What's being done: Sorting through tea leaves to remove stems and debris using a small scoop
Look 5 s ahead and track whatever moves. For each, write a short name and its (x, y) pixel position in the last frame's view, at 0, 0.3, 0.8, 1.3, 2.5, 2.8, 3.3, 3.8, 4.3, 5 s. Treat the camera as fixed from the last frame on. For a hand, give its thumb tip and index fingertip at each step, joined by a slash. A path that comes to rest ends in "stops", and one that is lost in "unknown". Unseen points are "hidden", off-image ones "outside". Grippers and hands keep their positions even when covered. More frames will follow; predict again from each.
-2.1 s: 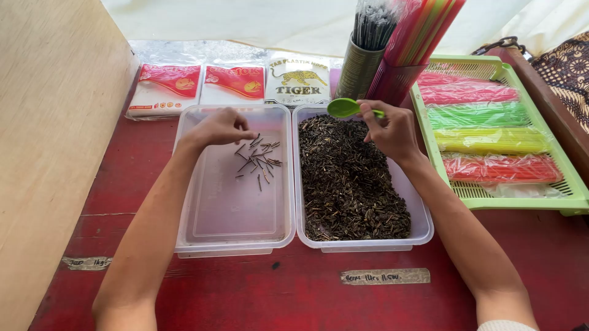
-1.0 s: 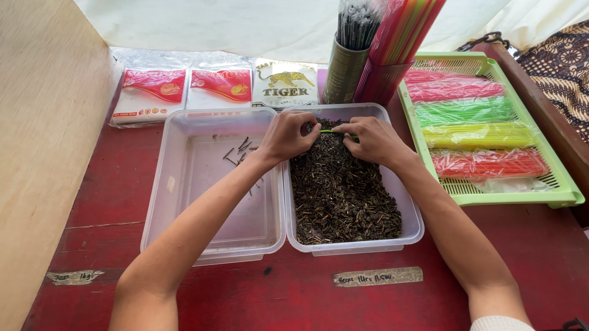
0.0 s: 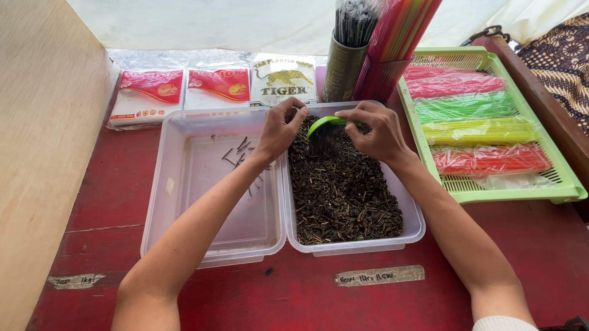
green plastic scoop: (329, 122) (330, 131) (349, 153) (353, 147) (354, 132) (351, 133) (359, 130) (344, 132) (349, 135) (350, 136)
left hand: (306, 109)/(310, 112) (306, 109)/(310, 113) (313, 119)/(314, 121) (315, 134)/(312, 137) (314, 140)/(299, 145) stops
right hand: (348, 120)/(336, 115) (348, 127)/(336, 122) (354, 150)/(354, 147) (358, 147)/(354, 138) (355, 105)/(362, 118) (351, 107)/(356, 120) (362, 106)/(365, 117) (346, 117)/(350, 122) (346, 116)/(355, 122) (350, 115)/(356, 121)

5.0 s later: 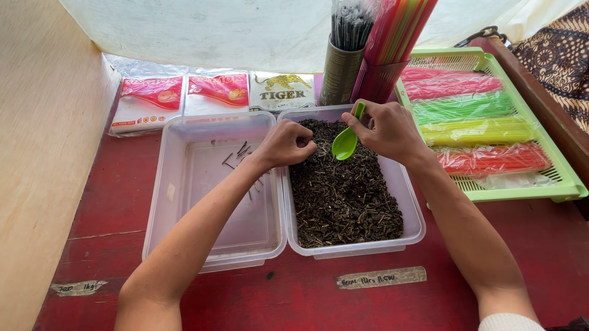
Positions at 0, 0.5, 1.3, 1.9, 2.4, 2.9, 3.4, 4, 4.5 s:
small dark tea stem: hidden hidden (330, 143) (329, 145) (327, 149) (327, 148) (333, 146) (330, 153) (325, 153)
right hand: (347, 117)/(354, 123) (346, 118)/(353, 127) (352, 105)/(352, 115) (350, 107)/(350, 118) (348, 112)/(347, 122) (349, 111)/(350, 120) (352, 108)/(352, 118) (349, 116)/(350, 126) (344, 116)/(347, 126)

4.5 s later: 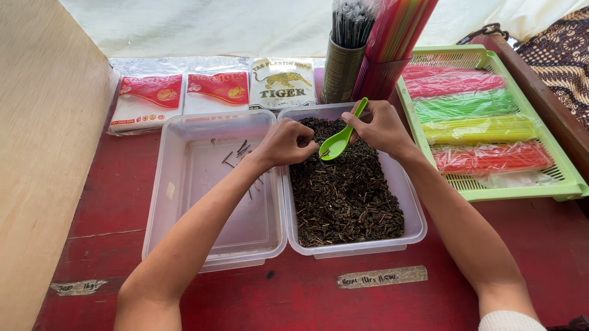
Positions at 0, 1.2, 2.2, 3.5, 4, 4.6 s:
green plastic scoop: (341, 139) (343, 112) (341, 116) (338, 121) stops
small dark tea stem: (326, 153) (326, 120) (326, 129) (326, 131) (325, 132) (310, 110)
left hand: (314, 143)/(298, 149) (315, 130)/(323, 112) (317, 134)/(322, 130) (323, 141)/(329, 134) (321, 136)/(323, 134) (310, 114)/(309, 109)
right hand: (344, 115)/(347, 125) (358, 91)/(355, 102) (356, 96)/(351, 106) (351, 103)/(349, 113) (353, 105)/(351, 114) (349, 108)/(349, 116)

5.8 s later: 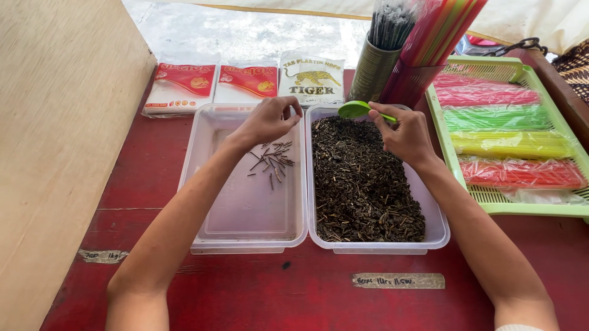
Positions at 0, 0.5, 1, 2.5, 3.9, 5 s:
green plastic scoop: (361, 109) (360, 118) (344, 123) (349, 122) (363, 139) (372, 149)
left hand: (298, 121)/(300, 117) (314, 122)/(318, 123) (313, 123)/(319, 124) (324, 133)/(325, 131) (328, 131)/(341, 132) (335, 138)/(344, 132)
right hand: (371, 112)/(365, 103) (375, 114)/(367, 110) (357, 124)/(352, 119) (363, 120)/(356, 117) (376, 144)/(378, 153) (378, 148)/(386, 156)

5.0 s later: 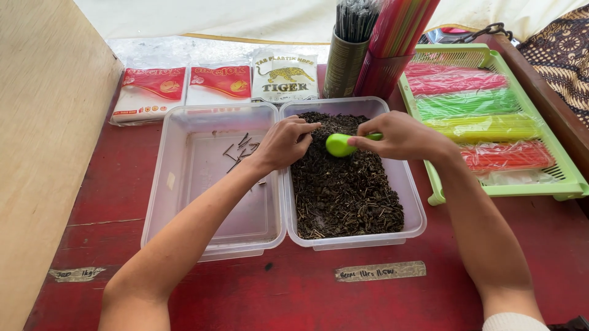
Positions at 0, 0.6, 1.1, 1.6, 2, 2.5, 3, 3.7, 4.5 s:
green plastic scoop: (346, 143) (370, 209) (354, 159) (358, 145) (354, 146) (354, 145) (350, 139) (348, 136) (343, 135)
small dark tea stem: hidden hidden hidden hidden (339, 148) (338, 146) (335, 140) stops
left hand: (310, 134)/(320, 128) (312, 138)/(321, 131) (312, 142)/(328, 134) (309, 147)/(330, 145) (308, 148)/(331, 144) (308, 150)/(335, 144) (310, 147)/(336, 139) (320, 139)/(327, 135) (327, 148)/(330, 139)
right hand: (352, 142)/(360, 150) (372, 210)/(389, 202) (367, 158)/(369, 159) (371, 146)/(371, 143) (362, 149)/(365, 143) (362, 149)/(365, 144) (361, 145)/(363, 137) (360, 143)/(358, 134) (354, 143)/(354, 133)

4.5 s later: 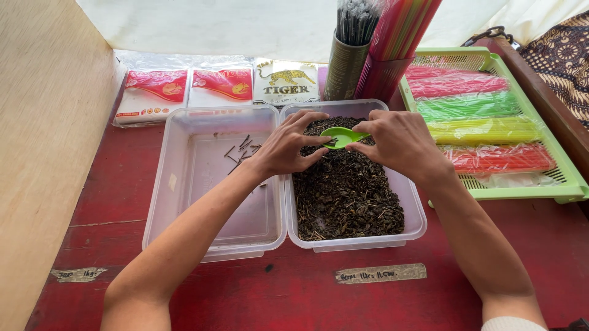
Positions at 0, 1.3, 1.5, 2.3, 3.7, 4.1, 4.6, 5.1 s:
green plastic scoop: (343, 137) (344, 135) (346, 133) (348, 117) (345, 128) stops
small dark tea stem: (331, 142) (329, 142) (330, 140) hidden (325, 134) (317, 129) (257, 165) hidden
left hand: (327, 150)/(330, 142) (324, 144)/(327, 143) (321, 141)/(323, 140) (318, 132)/(317, 132) (322, 136)/(323, 136) (316, 128)/(316, 131) (252, 161)/(253, 163) (270, 146)/(267, 145)
right hand: (354, 145)/(354, 135) (354, 144)/(354, 133) (357, 141)/(358, 131) (353, 114)/(352, 113) (358, 106)/(355, 121) (356, 106)/(353, 120) (358, 106)/(356, 119) (361, 103)/(358, 115)

